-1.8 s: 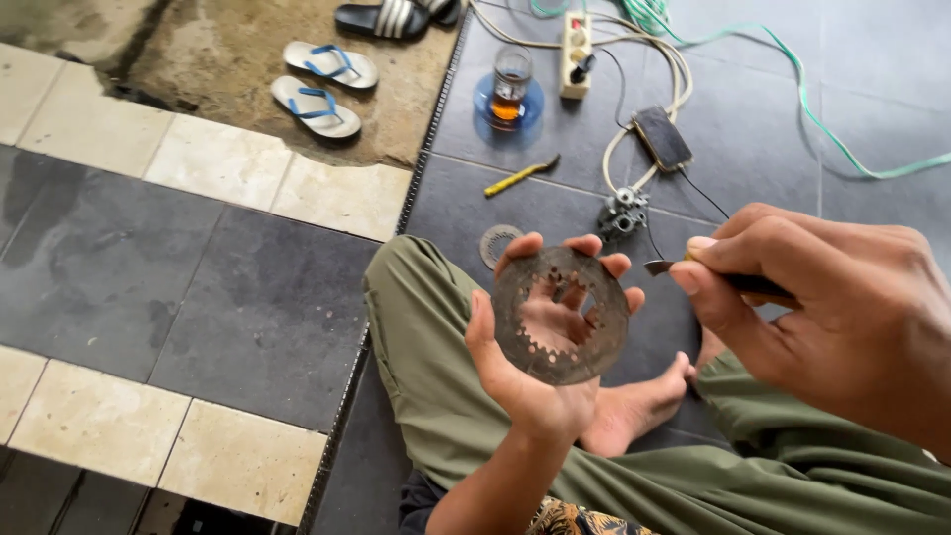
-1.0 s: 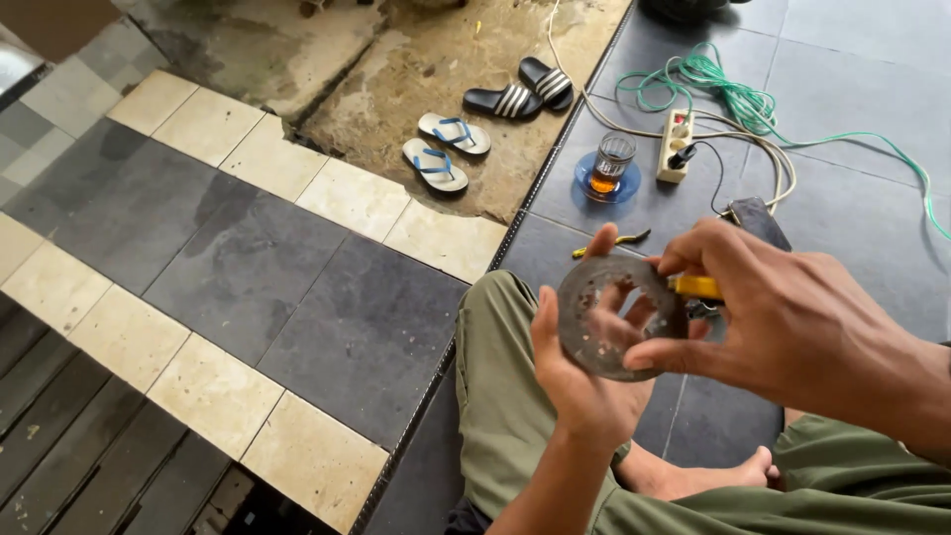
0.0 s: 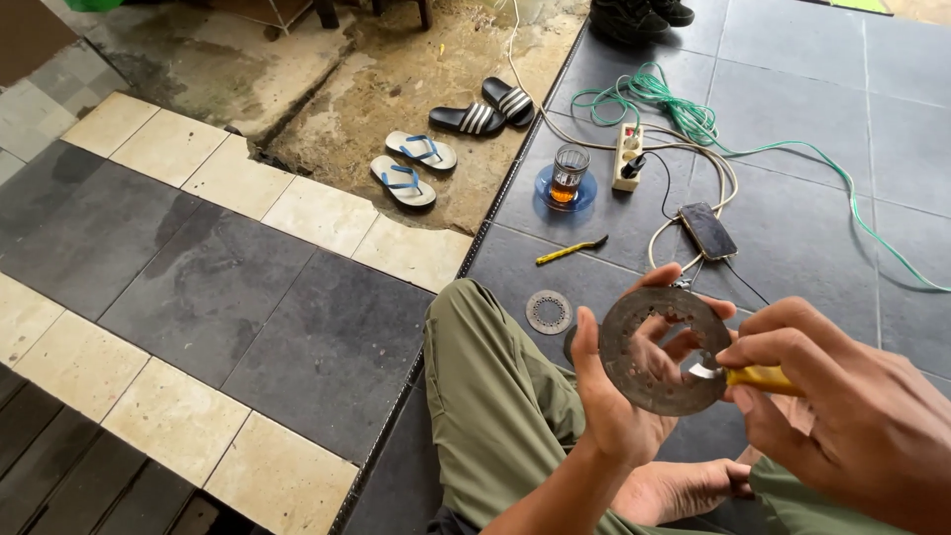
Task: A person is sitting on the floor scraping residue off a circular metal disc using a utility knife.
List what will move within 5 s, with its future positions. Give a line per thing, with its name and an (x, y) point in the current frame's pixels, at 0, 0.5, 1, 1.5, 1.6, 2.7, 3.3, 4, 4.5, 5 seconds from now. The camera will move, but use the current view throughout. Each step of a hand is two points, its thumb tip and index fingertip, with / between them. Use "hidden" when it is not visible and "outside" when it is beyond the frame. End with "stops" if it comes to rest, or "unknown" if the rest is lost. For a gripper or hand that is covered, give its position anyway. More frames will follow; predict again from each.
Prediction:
large dark toothed metal disc: (666, 351) (672, 350) (682, 357) (680, 365) (684, 371) (705, 396) (708, 396) stops
yellow and black utility knife: (765, 379) (764, 388) (776, 389) (730, 414) (732, 408) (737, 402) (743, 402) (744, 392) stops
left hand: (577, 308)/(668, 267) (583, 310)/(681, 264) (598, 312)/(701, 271) (592, 331)/(689, 280) (594, 335)/(695, 285) (623, 359)/(711, 312) (631, 356)/(717, 310) (636, 364)/(721, 316) (634, 363)/(715, 312) (640, 373)/(714, 317)
right hand: (749, 405)/(747, 360) (756, 407)/(746, 363) (758, 418)/(763, 351) (719, 441)/(713, 389) (719, 433)/(715, 378) (740, 419)/(719, 392) (747, 421)/(732, 401) (740, 412)/(732, 381) (737, 420)/(734, 400) (733, 412)/(736, 391)

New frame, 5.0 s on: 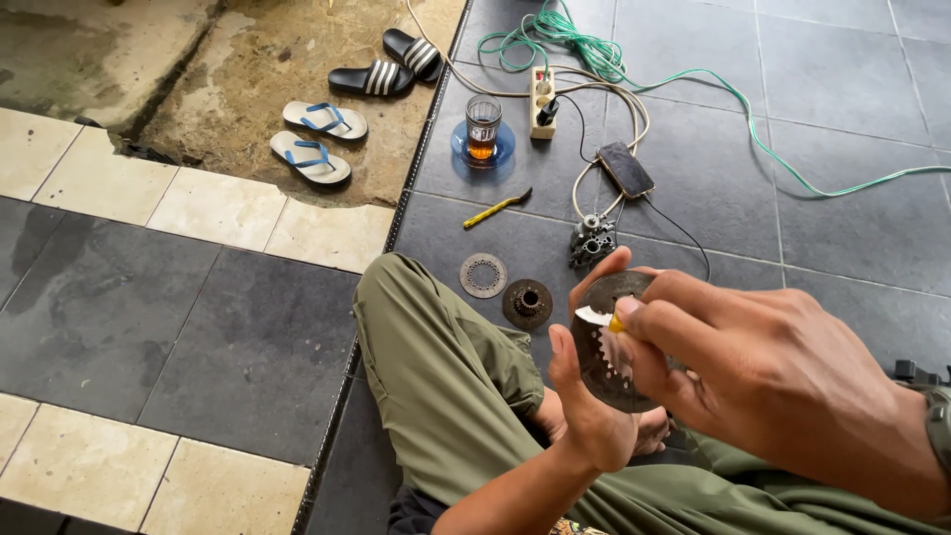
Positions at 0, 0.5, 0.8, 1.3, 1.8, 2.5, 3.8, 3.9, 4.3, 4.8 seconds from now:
large dark toothed metal disc: (627, 342) (625, 339) (624, 336) (623, 326) (629, 329) (630, 334) (629, 321) stops
yellow and black utility knife: (648, 330) (646, 324) (648, 324) (640, 342) (646, 316) (694, 292) (642, 339) (640, 343) (643, 341) (649, 334)
left hand: (556, 326)/(621, 258) (551, 328)/(614, 256) (549, 327)/(610, 253) (549, 321)/(606, 245) (562, 322)/(618, 247) (556, 320)/(604, 245) (603, 328)/(609, 237) (601, 332)/(605, 236) (603, 335)/(608, 236) (613, 328)/(616, 238)
right hand: (644, 350)/(644, 328) (633, 344)/(638, 320) (644, 345)/(639, 321) (642, 366)/(629, 333) (639, 339)/(634, 307) (676, 321)/(681, 261) (631, 365)/(626, 327) (634, 371)/(627, 327) (642, 368)/(633, 332) (646, 365)/(640, 322)

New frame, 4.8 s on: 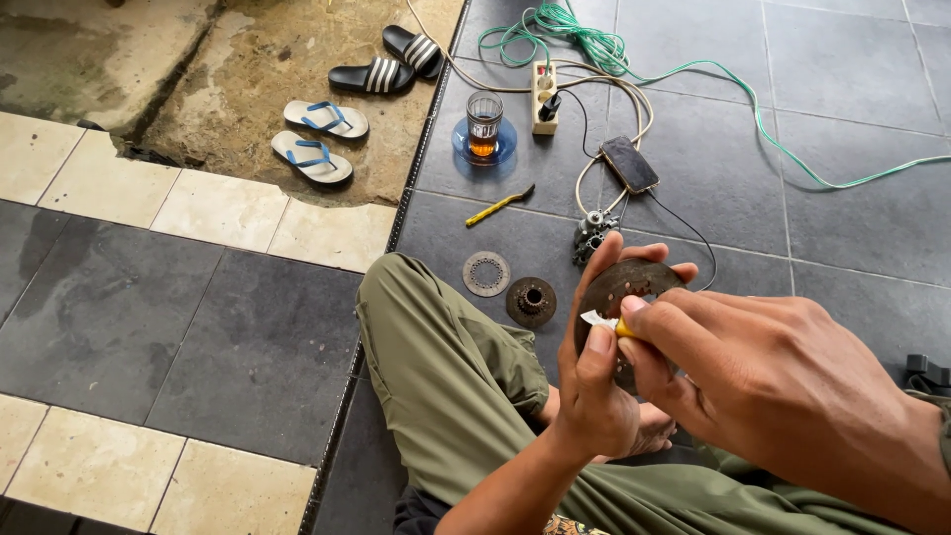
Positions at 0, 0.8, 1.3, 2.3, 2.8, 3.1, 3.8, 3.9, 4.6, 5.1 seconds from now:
large dark toothed metal disc: (633, 327) (634, 322) (636, 327) (633, 324) (632, 325) (633, 323) (636, 325) (636, 326) (629, 332) (606, 317)
yellow and black utility knife: (652, 336) (653, 341) (652, 335) (655, 341) (656, 337) (655, 338) (653, 332) (657, 318) (729, 269) (712, 275)
left hand: (615, 330)/(617, 239) (612, 346)/(617, 235) (615, 345)/(625, 240) (614, 413)/(627, 235) (624, 430)/(627, 237) (619, 424)/(627, 236) (621, 428)/(632, 236) (637, 427)/(630, 237) (532, 364)/(607, 239) (527, 312)/(582, 224)
right hand: (649, 368)/(643, 323) (654, 367)/(643, 327) (652, 377)/(642, 319) (650, 366)/(641, 326) (648, 366)/(638, 320) (648, 367)/(638, 321) (642, 366)/(635, 316) (646, 344)/(647, 303) (699, 279)/(717, 240) (687, 295)/(701, 253)

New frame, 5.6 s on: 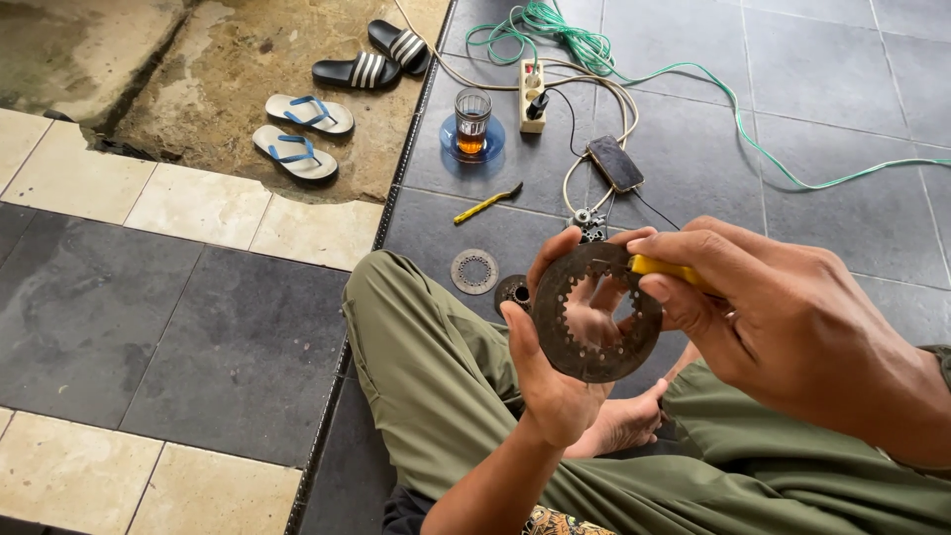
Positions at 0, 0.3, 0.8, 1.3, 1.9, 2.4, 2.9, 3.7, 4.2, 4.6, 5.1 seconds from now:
large dark toothed metal disc: (597, 312) (595, 314) (607, 320) (610, 334) (614, 334) stops
left hand: (509, 300)/(569, 232) (516, 300)/(571, 218) (531, 302)/(599, 223) (523, 300)/(616, 232) (532, 301)/(616, 234) (533, 302)/(625, 237) stops
right hand: (658, 291)/(639, 250) (668, 281)/(672, 238) (645, 289)/(647, 252) (648, 284)/(670, 271) (642, 282)/(671, 284) (642, 284)/(677, 281) (643, 279)/(680, 292) (645, 272)/(683, 282) (645, 270)/(682, 279) (645, 278)/(686, 295) (645, 267)/(682, 276)

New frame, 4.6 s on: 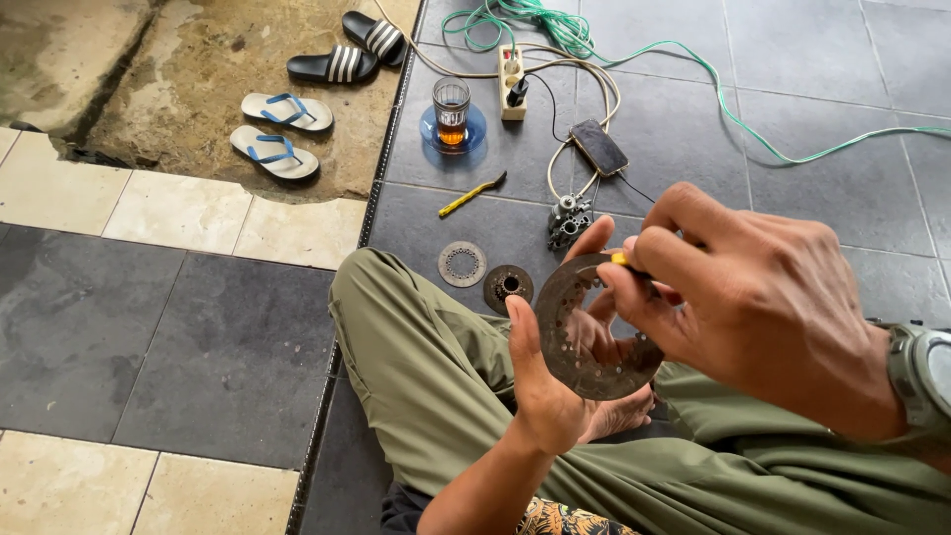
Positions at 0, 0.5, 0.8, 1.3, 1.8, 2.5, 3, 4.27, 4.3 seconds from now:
right hand: (625, 267)/(667, 283) (625, 256)/(663, 264) (622, 262)/(658, 270) (617, 273)/(654, 282) (625, 266)/(666, 276) (626, 271)/(665, 286) (625, 265)/(661, 280) stops

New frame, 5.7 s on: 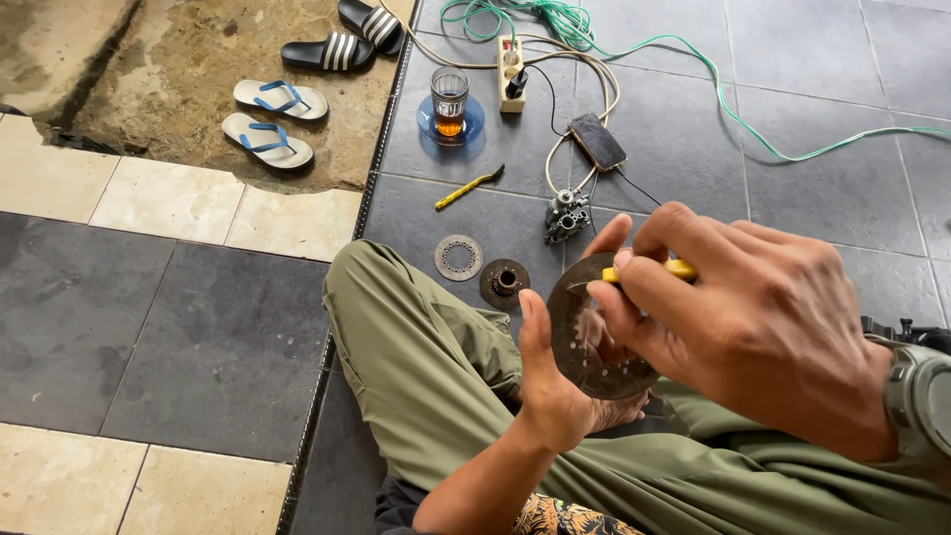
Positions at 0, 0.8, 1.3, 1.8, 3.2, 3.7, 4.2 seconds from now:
left hand: (529, 288)/(623, 228) (524, 285)/(624, 225) (524, 286)/(625, 228) (530, 280)/(634, 231) (522, 272)/(648, 263) (526, 270)/(653, 257) (522, 270)/(652, 268)
right hand: (613, 285)/(646, 294) (616, 270)/(651, 285) (620, 276)/(655, 291) (612, 291)/(647, 296) (622, 277)/(656, 282) stops

